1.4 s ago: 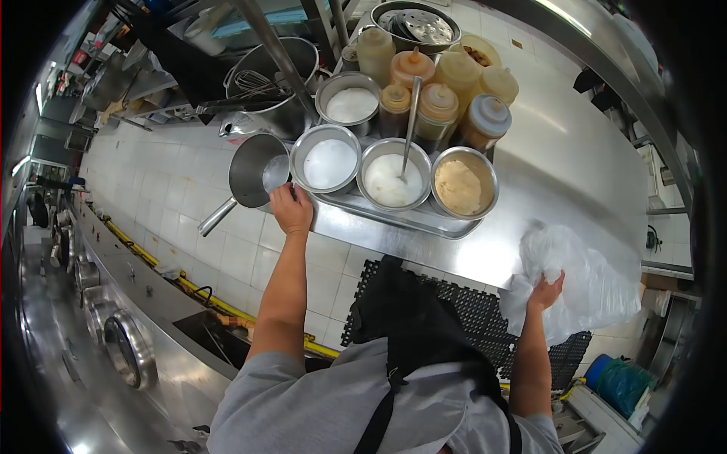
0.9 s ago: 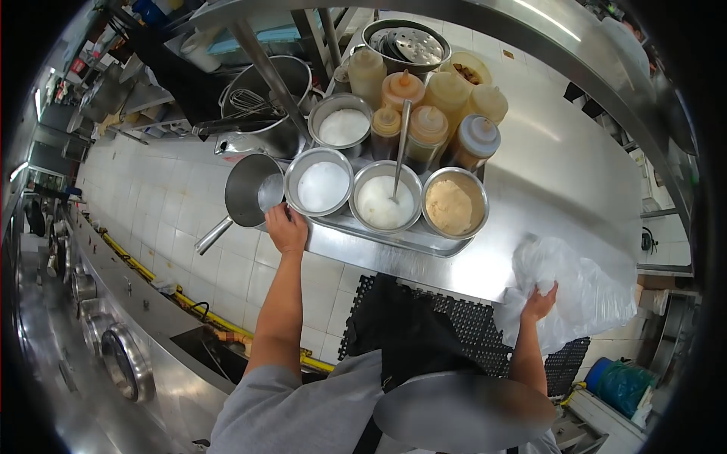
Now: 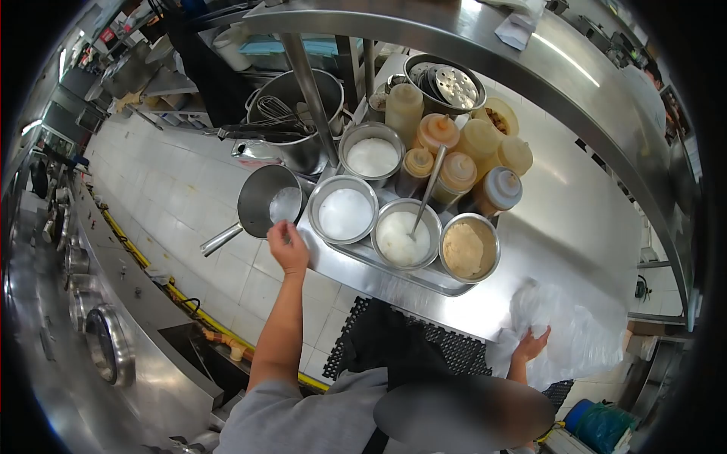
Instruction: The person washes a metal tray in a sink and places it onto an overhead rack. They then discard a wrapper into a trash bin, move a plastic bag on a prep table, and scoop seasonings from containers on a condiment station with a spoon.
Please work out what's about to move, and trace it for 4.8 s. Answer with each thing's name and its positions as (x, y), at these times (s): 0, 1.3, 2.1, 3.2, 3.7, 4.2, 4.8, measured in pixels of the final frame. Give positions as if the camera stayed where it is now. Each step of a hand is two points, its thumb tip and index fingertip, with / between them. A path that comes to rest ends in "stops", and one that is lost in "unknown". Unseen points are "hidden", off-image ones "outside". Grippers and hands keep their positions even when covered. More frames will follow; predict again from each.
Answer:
translucent white plastic bag: (559, 330) (559, 336) (557, 333) (544, 321) (495, 332) (490, 328) (486, 332)
long metal spoon: (428, 191) (428, 191) (428, 191) (428, 191) (428, 191) (427, 195) (445, 228)
left hand: (290, 224)/(286, 221) (305, 196)/(305, 199) (333, 296)/(333, 284) (391, 338)/(404, 314) (446, 322)/(452, 312) (441, 312)/(445, 303) (440, 313)/(445, 305)
right hand: (530, 329)/(549, 325) (531, 329)/(549, 325) (539, 324)/(556, 319) (538, 324)/(547, 301) (493, 331)/(496, 303) (434, 205)/(430, 194) (473, 229)/(472, 220)

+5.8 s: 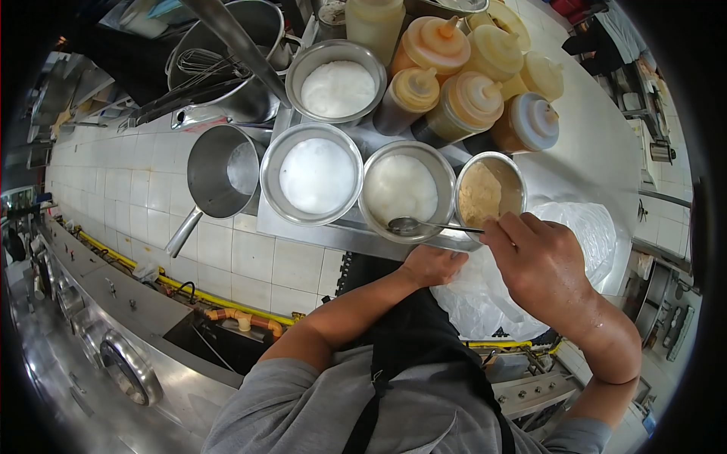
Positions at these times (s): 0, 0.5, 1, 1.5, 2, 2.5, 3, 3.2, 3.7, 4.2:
translucent white plastic bag: (505, 286) (538, 265) (519, 287) (506, 284) (508, 282) (506, 283) (506, 285) (506, 286) (480, 308) (525, 274)
long metal spoon: (452, 227) (455, 214) (459, 196) (359, 172) (363, 167) (335, 196) (339, 165) (333, 162) (331, 258) (584, 198)
left hand: (459, 262)/(462, 256) (454, 269)/(459, 257) (449, 273)/(459, 256) (454, 262)/(458, 251) stops
right hand: (508, 258)/(505, 238) (471, 346)/(463, 325) (525, 270)/(524, 253) (402, 203)/(396, 189) (408, 193)/(391, 174) (391, 230)/(372, 206) (375, 191)/(362, 170) (371, 189)/(367, 179) (397, 298)/(370, 270) (614, 249)/(617, 231)

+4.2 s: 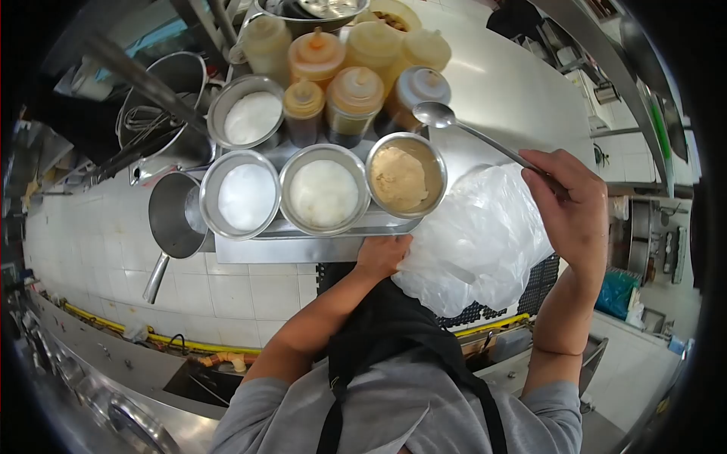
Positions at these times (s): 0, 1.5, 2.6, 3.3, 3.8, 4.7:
translucent white plastic bag: (477, 241) (482, 236) (534, 303) (532, 306) (504, 350) (479, 364)
long metal spoon: (491, 142) (270, 150) stops
left hand: (405, 252)/(403, 244) (405, 254)/(403, 243) (487, 340)/(496, 321) (509, 303)/(508, 290) (514, 338)/(523, 317) (489, 351)/(487, 345)
right hand: (532, 174)/(527, 155) (532, 211)/(544, 189) (548, 314)/(554, 302) (533, 348)/(538, 328) (506, 366)/(531, 342) (524, 349)/(520, 328)

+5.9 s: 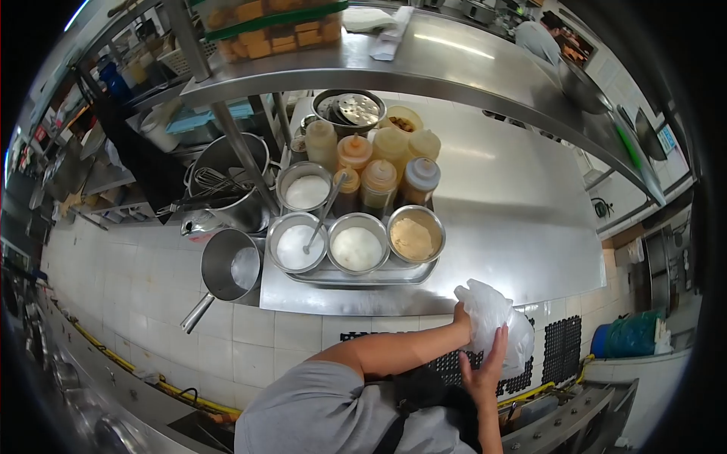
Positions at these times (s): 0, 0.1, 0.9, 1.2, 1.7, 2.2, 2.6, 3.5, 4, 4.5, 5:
translucent white plastic bag: (494, 325) (496, 329) (536, 292) (509, 281) (507, 275) (508, 275) (510, 274) (511, 273) (510, 277) (506, 287) (501, 298)
left hand: (485, 296)/(495, 300) (489, 299)/(501, 303) (453, 317)/(453, 309) (314, 319)/(314, 323) (277, 292)/(279, 304) (282, 292)/(277, 299) (290, 285)/(283, 287) (293, 287)/(286, 282) (274, 304)/(276, 311) (338, 401)/(333, 400) (349, 375)/(354, 373)
right hand: (466, 356)/(501, 329) (465, 357)/(499, 332) (534, 311)/(548, 289) (508, 296)/(519, 275) (498, 288)/(517, 273) (497, 287)/(518, 273) (500, 287)/(518, 273) (503, 288)/(519, 273) (502, 291)/(520, 274) (501, 304)/(517, 284) (499, 308)/(515, 287)

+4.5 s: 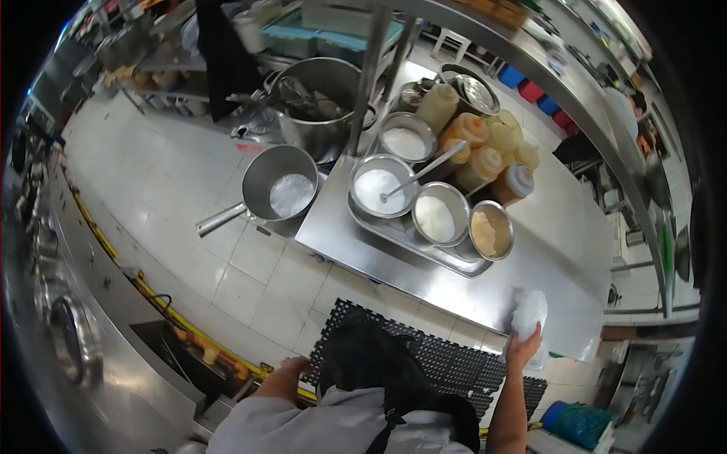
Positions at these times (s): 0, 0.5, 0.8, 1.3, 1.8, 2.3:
translucent white plastic bag: (529, 320) (520, 328) (518, 309) (516, 313) (491, 409) (461, 426)
left hand: (318, 365)/(312, 362) (345, 344)/(348, 343) (323, 388)/(319, 385) (332, 381)/(338, 385) (345, 327)/(354, 349) (438, 333)/(419, 353)
right hand: (518, 334)/(540, 321) (514, 336)/(536, 324) (509, 322)/(533, 306) (509, 325)/(532, 308) (486, 411)/(504, 410) (455, 434)/(465, 432)

